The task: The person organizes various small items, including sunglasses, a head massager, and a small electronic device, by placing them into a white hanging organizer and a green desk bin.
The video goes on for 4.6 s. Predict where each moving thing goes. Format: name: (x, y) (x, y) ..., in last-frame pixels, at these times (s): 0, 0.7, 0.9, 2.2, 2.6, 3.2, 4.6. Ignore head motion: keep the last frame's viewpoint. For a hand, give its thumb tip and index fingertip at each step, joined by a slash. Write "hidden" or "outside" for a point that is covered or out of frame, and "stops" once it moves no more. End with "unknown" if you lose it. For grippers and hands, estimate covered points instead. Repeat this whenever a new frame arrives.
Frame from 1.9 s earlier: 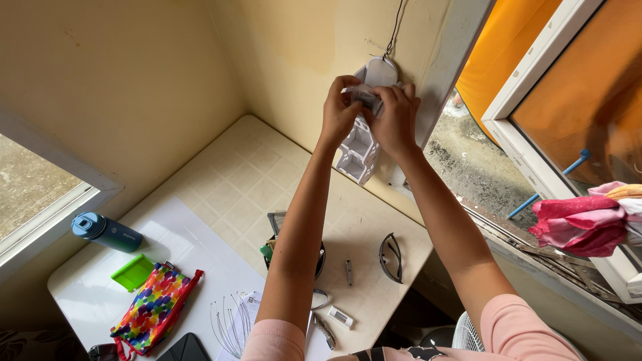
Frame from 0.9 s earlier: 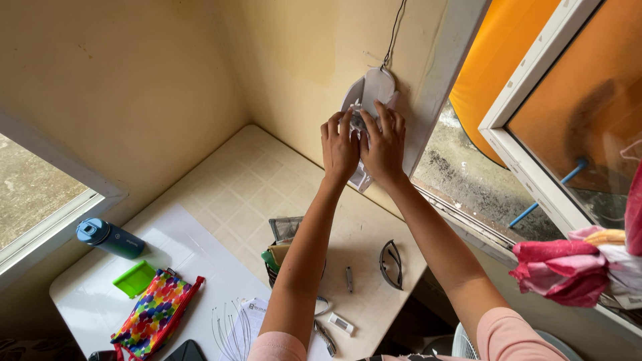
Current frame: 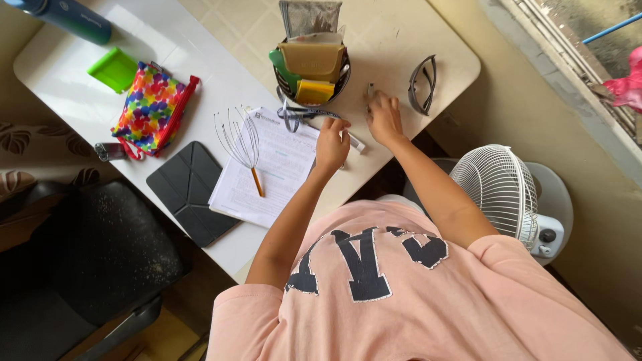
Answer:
small silver nail clipper: (370, 93) (369, 90) (377, 80) outside outside hidden hidden
large silver nail clipper: (343, 165) (343, 165) (343, 165) (343, 165) (343, 165) (343, 165) (335, 138)
small white rectangular device: (355, 142) (355, 142) (355, 142) (355, 142) (355, 142) (355, 142) (363, 120)
left hand: (345, 130)/(348, 127) (370, 92)/(369, 98) (374, 74)/(375, 79) outside outside (347, 88)/(355, 86) (339, 118)/(341, 126)
right hand: (370, 117)/(366, 94) (375, 102)/(380, 96) (373, 87)/(380, 80) outside outside (368, 103)/(368, 90) (365, 105)/(360, 122)

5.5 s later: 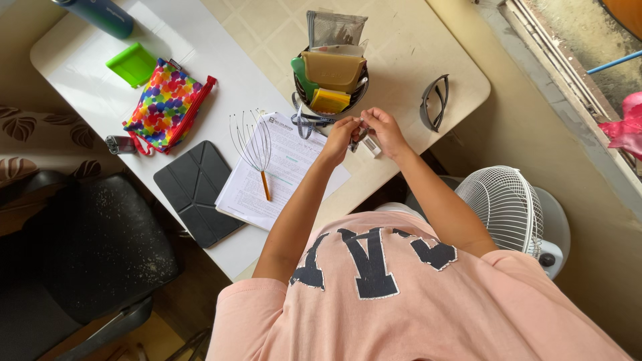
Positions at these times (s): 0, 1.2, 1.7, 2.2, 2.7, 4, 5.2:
large silver nail clipper: (357, 136) (371, 121) (400, 73) outside outside hidden hidden
blue-grey lanyard strap: (308, 121) (308, 121) (308, 121) (308, 121) (308, 121) (308, 121) (335, 138)
left hand: (359, 117)/(361, 125) (373, 120)/(370, 114) (394, 64)/(393, 57) outside outside (359, 142)/(359, 133) (332, 119)/(328, 130)
right hand: (370, 108)/(363, 117) (374, 110)/(379, 106) (403, 71)/(397, 74) outside outside (365, 157)/(364, 135) (339, 151)/(337, 129)

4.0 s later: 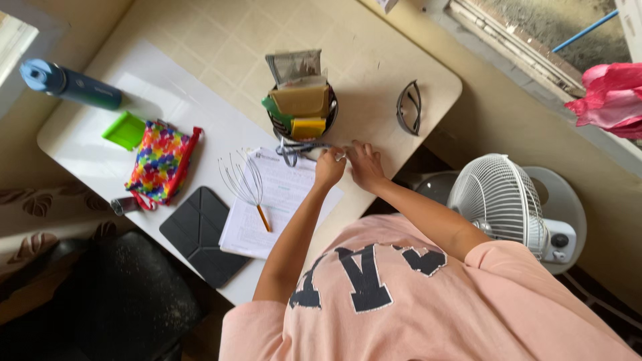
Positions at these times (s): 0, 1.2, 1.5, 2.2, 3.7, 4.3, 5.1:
blue-grey lanyard strap: (298, 150) (318, 159) (292, 161) (295, 169) (299, 180) (279, 168) (284, 179)
left hand: (343, 158)/(341, 150) (308, 144)/(307, 154) (231, 162)/(239, 157) (293, 182)/(303, 183) (297, 187)/(294, 189) (235, 180)/(247, 185) (271, 175)/(285, 169)
right hand: (351, 170)/(346, 150) (323, 171)/(317, 151) (326, 161)/(326, 163) (296, 156)/(289, 156) (293, 185)/(290, 183) (296, 181)/(297, 184) (295, 198)/(299, 200)

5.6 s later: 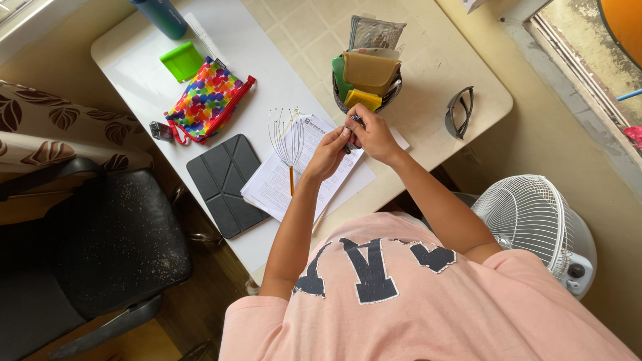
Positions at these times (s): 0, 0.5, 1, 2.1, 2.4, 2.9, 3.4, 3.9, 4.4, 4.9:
blue-grey lanyard strap: (352, 130) (350, 136) (344, 133) (347, 125) (351, 122) (350, 128) (364, 129) (397, 106) (463, 26) outside
left hand: (346, 129)/(356, 136) (340, 122)/(348, 131) (331, 118)/(342, 125) (346, 114)/(345, 120) (353, 112)/(349, 119) (353, 117)/(349, 125) (355, 115)/(364, 125) (387, 96)/(398, 99) (446, 30)/(449, 34) (452, 11)/(451, 10)
right hand: (347, 122)/(349, 125) (350, 109)/(348, 117) (351, 125)/(346, 118) (352, 123)/(353, 122) (354, 124)/(355, 118) (359, 128)/(365, 115) (370, 123)/(371, 121) (408, 103)/(406, 101) (468, 32)/(474, 20) (476, 4)/outside

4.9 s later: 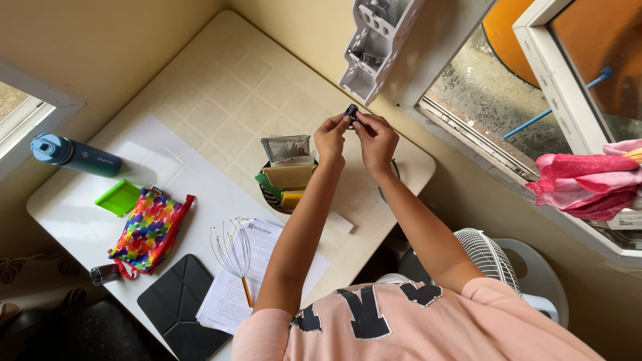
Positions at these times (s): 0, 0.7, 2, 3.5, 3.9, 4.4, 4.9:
blue-grey lanyard strap: (351, 113) (357, 76) (366, 85) stops
dark sunglasses: (392, 175) hidden (371, 185) (373, 141) (399, 125) (406, 110) (412, 104)
left hand: (346, 119)/(346, 116) (356, 79)/(359, 81) (362, 199)/(360, 197) (385, 155)/(375, 133) (404, 140)/(401, 116) (421, 124)/(400, 85) (415, 123)/(394, 85)
right hand: (357, 121)/(359, 110) (360, 104)/(360, 86) (364, 196)/(376, 169) (382, 133)/(382, 130) (412, 112)/(412, 106) (436, 94)/(435, 82) (423, 95)/(422, 85)

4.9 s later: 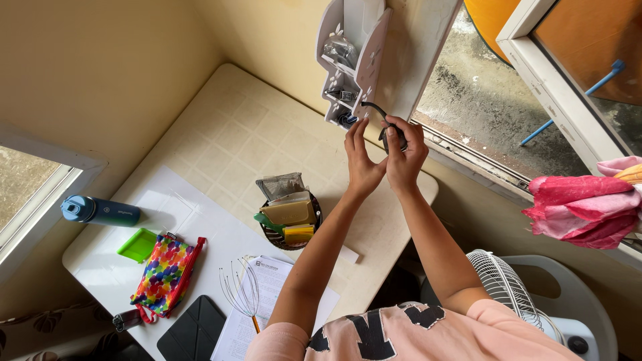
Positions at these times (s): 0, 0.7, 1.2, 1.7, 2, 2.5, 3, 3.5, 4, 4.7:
dark sunglasses: (391, 133) (362, 128) (340, 117) (338, 122) (329, 101) (331, 44) (336, 43) (339, 54) (340, 82) (342, 90)
left hand: (393, 152)/(366, 120) (366, 156)/(334, 113) (346, 126)/(339, 109) (325, 117)/(329, 107) (324, 109)/(323, 97) (327, 46)/(332, 43) (334, 39)/(336, 54) (335, 38)/(340, 60) (346, 85)/(344, 94) (348, 86)/(349, 91)
right hand: (390, 128)/(388, 118) (367, 113)/(366, 103) (352, 102)/(340, 95) (344, 104)/(344, 90) (342, 92)/(343, 90) (353, 27)/(356, 23) (353, 32)/(363, 34) (351, 36)/(364, 38) (361, 51)/(352, 46) (357, 105)/(362, 101)

